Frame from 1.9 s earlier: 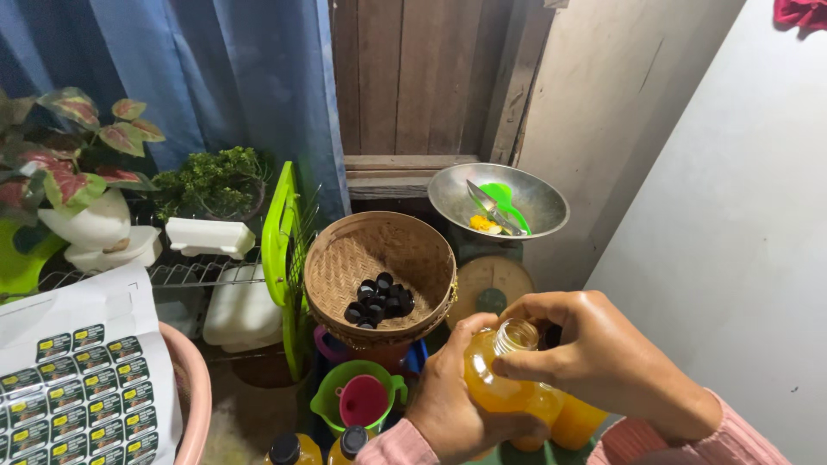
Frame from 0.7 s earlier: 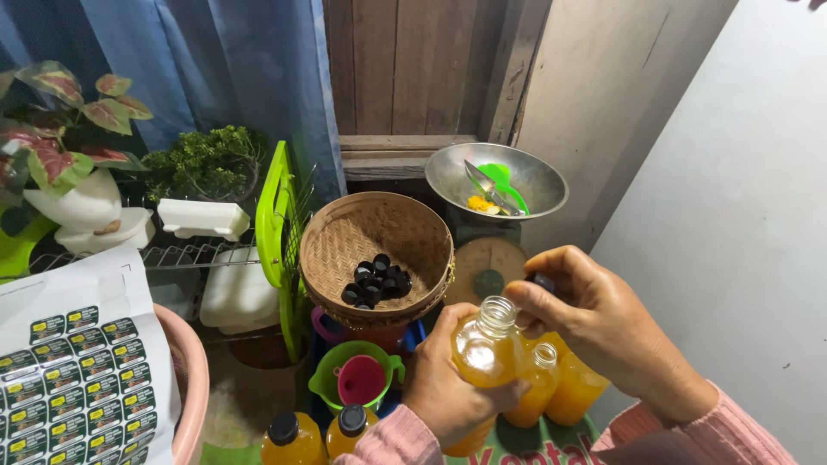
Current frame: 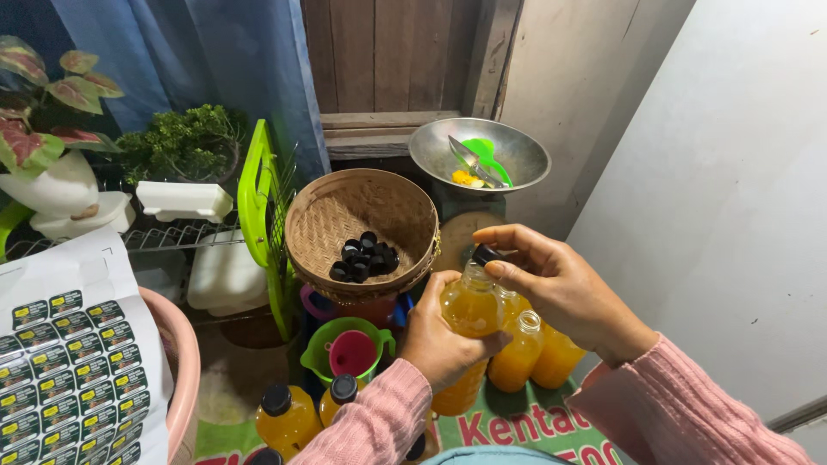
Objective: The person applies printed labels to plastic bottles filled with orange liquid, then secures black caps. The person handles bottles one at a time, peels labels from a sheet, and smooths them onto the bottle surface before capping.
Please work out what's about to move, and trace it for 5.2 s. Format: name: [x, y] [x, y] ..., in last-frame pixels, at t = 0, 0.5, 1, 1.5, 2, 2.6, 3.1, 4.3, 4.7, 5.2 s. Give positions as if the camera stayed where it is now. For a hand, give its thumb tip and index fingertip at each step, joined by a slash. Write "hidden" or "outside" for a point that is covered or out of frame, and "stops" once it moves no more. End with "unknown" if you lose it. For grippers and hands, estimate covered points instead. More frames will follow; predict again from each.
plastic bottle of orange liquid: [467, 333] [477, 352] [494, 360] [494, 385] [485, 402] stops
black bottle cap: [486, 256] [493, 277] [519, 307] [513, 346] [503, 373] [500, 371] [497, 376] [500, 369] [497, 378] [498, 371]
left hand: [508, 336]/[470, 282] [517, 353]/[482, 297] [527, 384]/[501, 317] [517, 414]/[496, 348] [491, 415]/[490, 365] stops
right hand: [492, 265]/[474, 242] [499, 288]/[478, 269] [501, 327]/[496, 296] [499, 368]/[495, 326] [490, 397]/[488, 351] [497, 390]/[491, 359] [503, 393]/[487, 363] [493, 387]/[492, 360] [504, 394]/[482, 369] [484, 392]/[501, 371]

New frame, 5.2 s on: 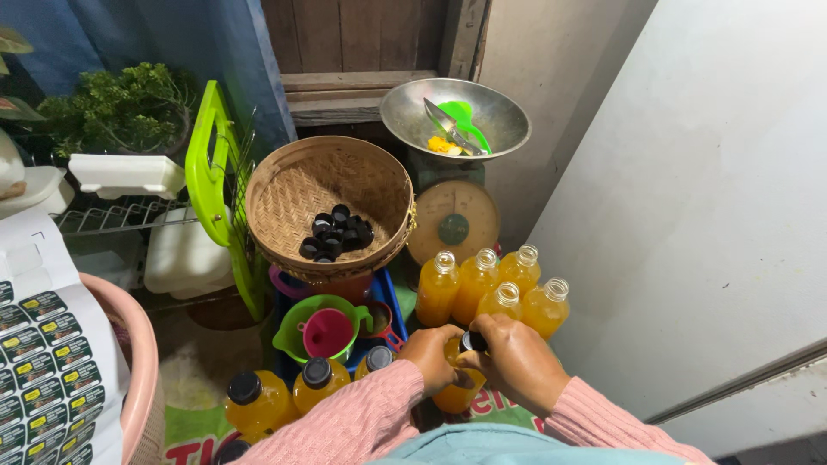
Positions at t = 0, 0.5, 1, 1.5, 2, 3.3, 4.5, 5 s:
right hand: [462, 363]/[478, 341] [480, 362]/[457, 342] [484, 368]/[459, 339] [478, 362]/[461, 336] [462, 364]/[482, 343] [486, 361]/[464, 335] [477, 354]/[461, 337] [476, 358]/[465, 335]

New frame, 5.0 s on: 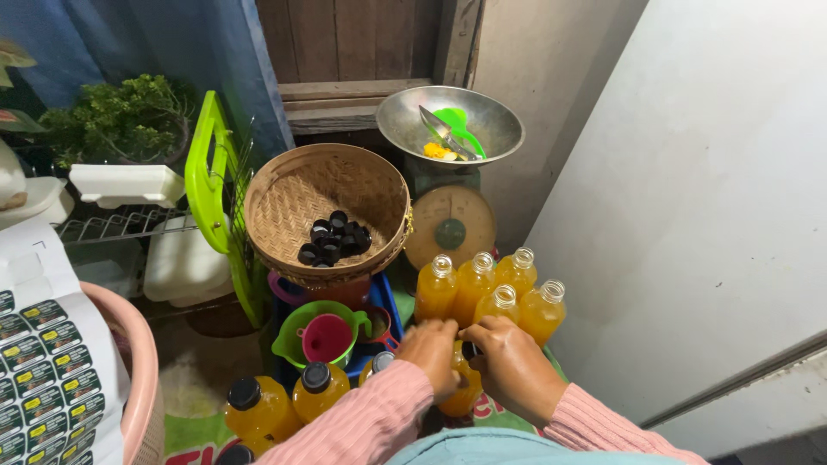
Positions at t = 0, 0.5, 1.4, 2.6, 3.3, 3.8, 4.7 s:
left hand: [465, 384]/[453, 329] [432, 364]/[401, 317] [430, 371]/[403, 323] [459, 425]/[458, 366] stops

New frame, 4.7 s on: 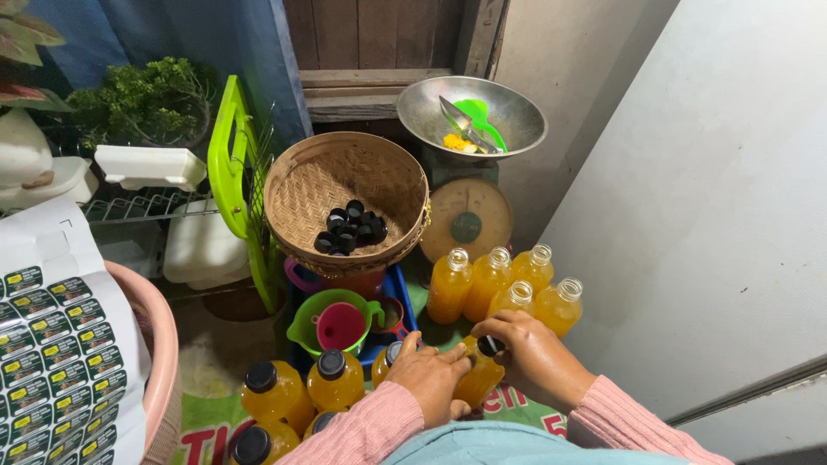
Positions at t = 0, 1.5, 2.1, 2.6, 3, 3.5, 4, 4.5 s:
black bottle cap: [490, 345] [486, 340] [473, 349] [474, 352] [476, 352] [479, 353] [482, 353] [476, 356]
left hand: [465, 414]/[468, 362] [466, 412]/[453, 364] [461, 396]/[448, 341] [454, 383]/[438, 356] [456, 385]/[438, 353] stops
right hand: [502, 360]/[474, 331] [489, 359]/[478, 326] [463, 369]/[471, 337] [472, 368]/[471, 345] [497, 372]/[466, 364] [491, 362]/[465, 349] [491, 370]/[468, 337] [487, 374]/[467, 347]

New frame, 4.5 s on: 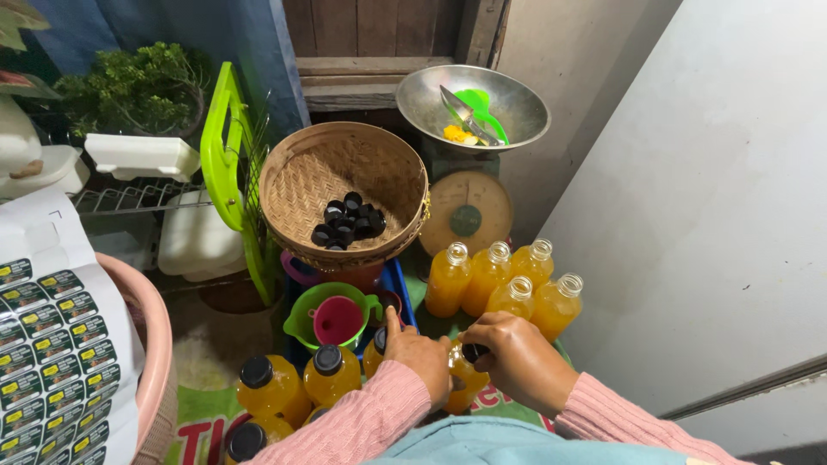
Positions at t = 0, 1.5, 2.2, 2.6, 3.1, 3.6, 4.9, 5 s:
plastic bottle of orange liquid: [465, 378] [462, 376] [463, 378] [461, 376] [462, 375] [461, 377] [482, 351] [490, 341]
black bottle cap: [473, 350] [476, 345] [476, 346] [475, 347] [474, 345] [473, 346] [514, 297] [526, 281]
left hand: [457, 383]/[436, 346] [454, 387]/[450, 337] [455, 384]/[451, 336] [456, 384]/[451, 335] [454, 383]/[451, 334] [452, 383]/[451, 335] [454, 384]/[465, 319] [476, 389]/[481, 310]
right hand: [484, 367]/[464, 341] [457, 358]/[487, 344] [461, 365]/[484, 347] [469, 369]/[463, 331] [467, 365]/[467, 330] [465, 365]/[468, 334] [491, 316]/[509, 294] [499, 301]/[516, 285]

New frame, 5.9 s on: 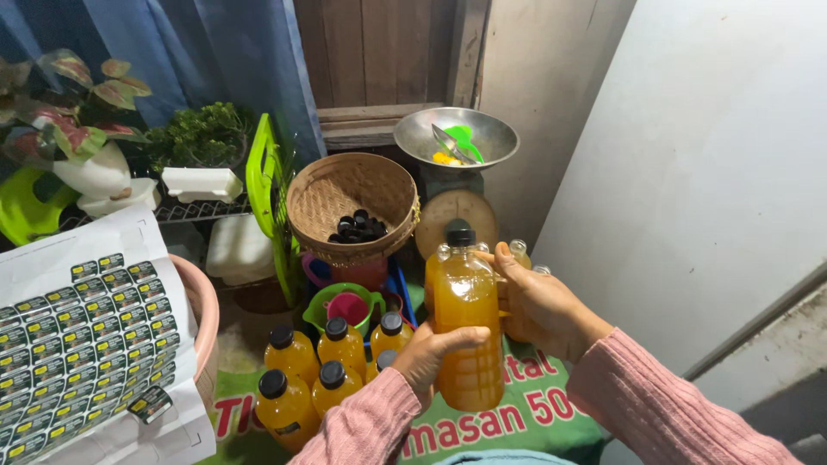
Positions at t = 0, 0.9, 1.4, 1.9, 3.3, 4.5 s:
plastic bottle of orange liquid: [467, 323] [342, 347] hidden hidden hidden [366, 302]
black bottle cap: [460, 235] [339, 252] hidden hidden hidden [355, 211]
small printed label: [150, 404] [150, 404] [150, 404] [145, 393] [144, 382] [435, 244]
left hand: [480, 329]/[482, 309] [335, 317]/[364, 318] unknown
right hand: [502, 246]/[468, 260] [352, 289]/[361, 266] [161, 366]/[169, 351] [155, 379]/[164, 368] [160, 362]/[177, 362] [462, 245]/[443, 249]

